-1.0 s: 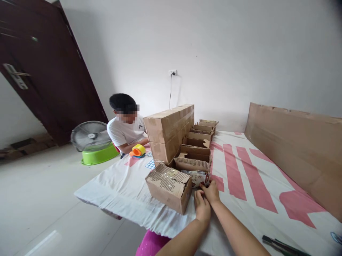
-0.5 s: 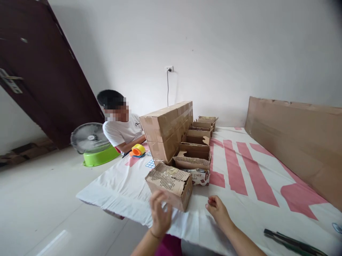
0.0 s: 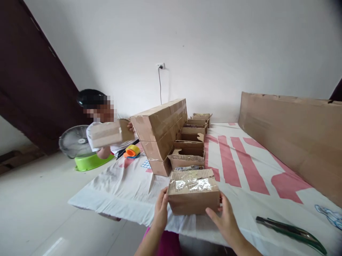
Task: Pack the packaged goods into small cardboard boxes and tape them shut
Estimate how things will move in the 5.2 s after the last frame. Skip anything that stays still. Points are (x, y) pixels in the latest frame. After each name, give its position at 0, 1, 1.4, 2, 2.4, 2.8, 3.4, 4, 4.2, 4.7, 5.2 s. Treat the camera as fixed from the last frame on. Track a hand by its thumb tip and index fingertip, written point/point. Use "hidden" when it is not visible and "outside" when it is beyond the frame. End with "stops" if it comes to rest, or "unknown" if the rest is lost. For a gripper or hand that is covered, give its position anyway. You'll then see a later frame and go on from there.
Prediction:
small taped cardboard box: (193, 193) (226, 201) (225, 204) (225, 207) (227, 208) (225, 207) (226, 202) (224, 202) (224, 202) (225, 204) (225, 208)
green and black utility knife: (291, 233) (278, 209) (237, 192) (220, 190) (226, 191) (224, 190) (248, 195) (253, 195) (251, 195) (230, 184) (228, 182)
left hand: (166, 193)/(170, 188) (216, 208)/(220, 201) (214, 209)/(216, 204) (214, 208)/(216, 205) (214, 208)/(216, 205) (214, 207)/(216, 204) (212, 199)/(211, 197) (216, 208)/(205, 191) (213, 203)/(203, 190) (206, 196)/(203, 184) (203, 193)/(205, 181)
right hand: (209, 206)/(217, 191) (274, 206)/(267, 198) (226, 199)/(224, 189) (216, 192)/(214, 196) (222, 193)/(220, 198) (215, 192)/(214, 194) (240, 194)/(242, 200) (242, 217)/(239, 198) (243, 217)/(240, 201) (222, 184)/(220, 186) (214, 186)/(210, 186)

